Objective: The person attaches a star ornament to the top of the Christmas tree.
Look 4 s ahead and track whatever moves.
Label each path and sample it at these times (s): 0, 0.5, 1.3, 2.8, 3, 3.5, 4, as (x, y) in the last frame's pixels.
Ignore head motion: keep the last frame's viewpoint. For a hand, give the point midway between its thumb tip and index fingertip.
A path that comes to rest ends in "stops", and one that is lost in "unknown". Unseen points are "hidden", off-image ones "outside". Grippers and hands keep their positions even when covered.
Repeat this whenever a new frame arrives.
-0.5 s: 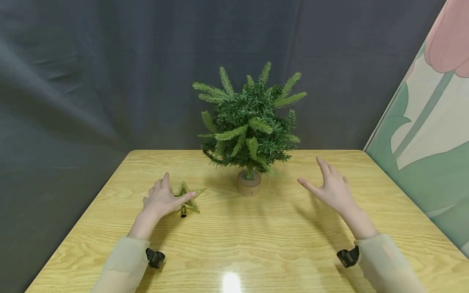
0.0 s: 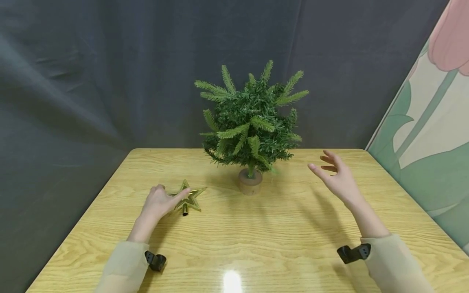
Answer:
left hand: (181, 187) (183, 201) (185, 203) (186, 206) stops
right hand: (324, 156) (323, 145) (310, 116) (282, 89) (280, 88) (278, 88) (275, 87)

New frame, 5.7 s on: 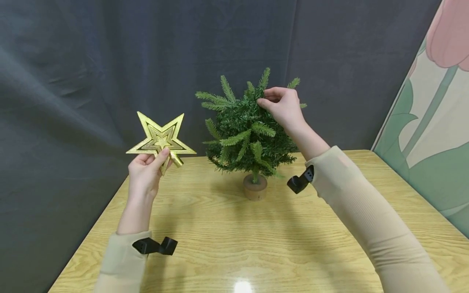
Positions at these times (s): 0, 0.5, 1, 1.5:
gold star tree topper: (161, 142) (164, 113) (178, 86) (192, 63)
left hand: (171, 146) (175, 119) (187, 93) (202, 71)

